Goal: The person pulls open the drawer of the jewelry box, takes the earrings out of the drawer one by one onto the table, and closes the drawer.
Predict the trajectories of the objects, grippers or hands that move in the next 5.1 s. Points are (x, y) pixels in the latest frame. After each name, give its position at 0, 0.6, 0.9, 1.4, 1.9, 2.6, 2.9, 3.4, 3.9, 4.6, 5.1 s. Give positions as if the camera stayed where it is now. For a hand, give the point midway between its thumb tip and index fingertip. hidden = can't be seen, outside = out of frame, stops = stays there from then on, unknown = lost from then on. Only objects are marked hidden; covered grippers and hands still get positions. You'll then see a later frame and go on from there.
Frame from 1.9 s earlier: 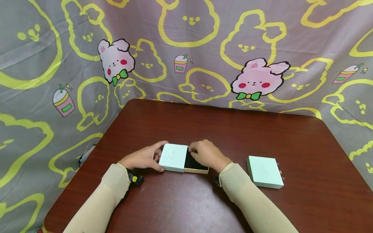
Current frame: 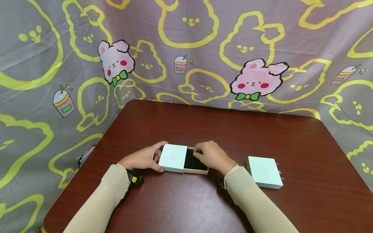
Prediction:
right hand: (193, 155) (195, 155) (197, 155) (200, 156) (202, 157) (204, 156) (206, 156) (208, 157) (213, 156) (219, 157) (220, 159)

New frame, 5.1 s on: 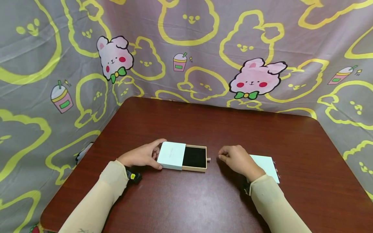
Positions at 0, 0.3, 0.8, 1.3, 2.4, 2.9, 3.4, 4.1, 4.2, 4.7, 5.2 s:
right hand: (219, 157) (219, 158) (219, 160) (220, 161) (223, 165) (223, 165) (222, 168) stops

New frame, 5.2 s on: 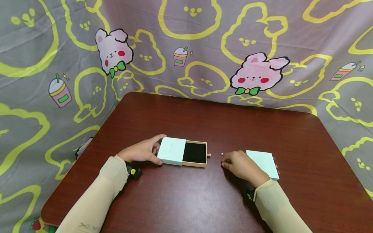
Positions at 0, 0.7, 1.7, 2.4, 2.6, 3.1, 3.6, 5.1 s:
right hand: (222, 165) (222, 165) (223, 161) (218, 157) (217, 155) (214, 153) (211, 154) (209, 156)

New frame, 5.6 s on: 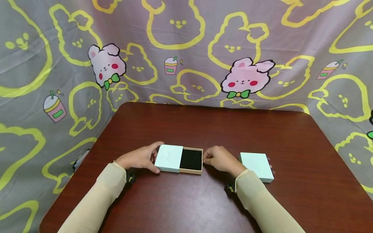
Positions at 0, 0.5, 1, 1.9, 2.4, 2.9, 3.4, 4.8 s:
mint green sliding jewelry box: (170, 159) (172, 159) (175, 160) (179, 160) (180, 161) (182, 161) (183, 162) (187, 162)
left hand: (162, 158) (163, 159) (166, 160) (171, 160) (172, 161) (174, 162) (175, 162) (179, 162)

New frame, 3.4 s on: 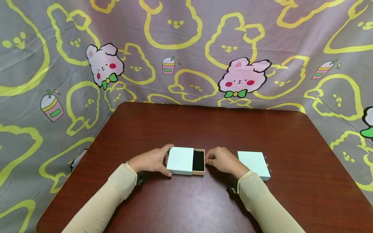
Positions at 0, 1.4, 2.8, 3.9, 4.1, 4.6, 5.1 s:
mint green sliding jewelry box: (181, 161) (185, 161) (189, 161) (191, 162) stops
left hand: (173, 161) (177, 161) (181, 161) (182, 162) (183, 162) stops

